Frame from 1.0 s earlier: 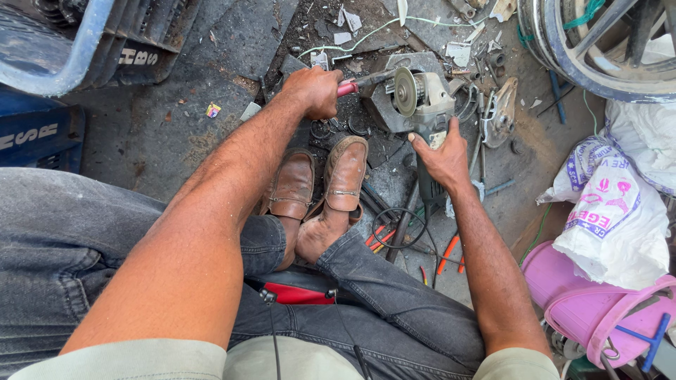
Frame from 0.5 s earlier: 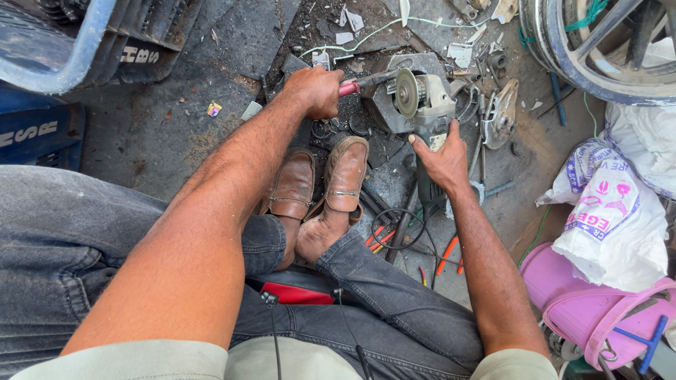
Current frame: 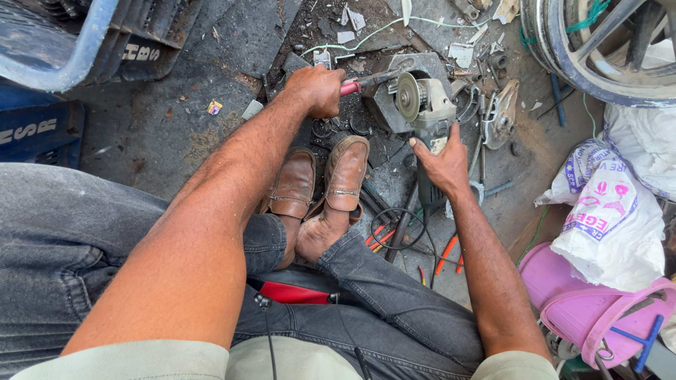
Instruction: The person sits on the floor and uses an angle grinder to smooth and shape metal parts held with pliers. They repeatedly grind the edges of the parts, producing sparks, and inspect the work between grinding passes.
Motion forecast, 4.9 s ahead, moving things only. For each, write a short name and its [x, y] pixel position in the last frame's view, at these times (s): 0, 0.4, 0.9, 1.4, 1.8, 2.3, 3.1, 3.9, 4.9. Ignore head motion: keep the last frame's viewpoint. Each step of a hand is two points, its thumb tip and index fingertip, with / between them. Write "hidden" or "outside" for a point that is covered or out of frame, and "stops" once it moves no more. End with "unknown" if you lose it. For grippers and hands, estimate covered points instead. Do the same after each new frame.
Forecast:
angle grinder: [430, 117] [429, 118] [429, 117] [435, 126] [448, 137] [438, 126] [434, 118] [432, 114] [432, 111]
left hand: [331, 109]/[339, 86] [331, 110]/[340, 86] [331, 109]/[340, 85] [331, 105]/[341, 82] [338, 109]/[334, 97] [340, 108]/[334, 98] [336, 107]/[331, 95] stops
right hand: [411, 139]/[436, 121] [410, 138]/[437, 121] [409, 137]/[437, 118] [413, 145]/[441, 127] [430, 154]/[453, 135] [418, 142]/[441, 132] [415, 137]/[440, 126] stops

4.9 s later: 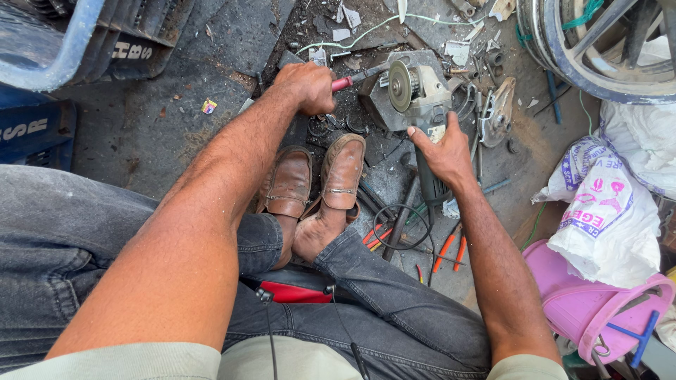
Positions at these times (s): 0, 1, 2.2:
angle grinder: [428, 109] [423, 110] [468, 107]
right hand: [410, 130]/[436, 120] [405, 132]/[429, 120] [440, 123]/[473, 99]

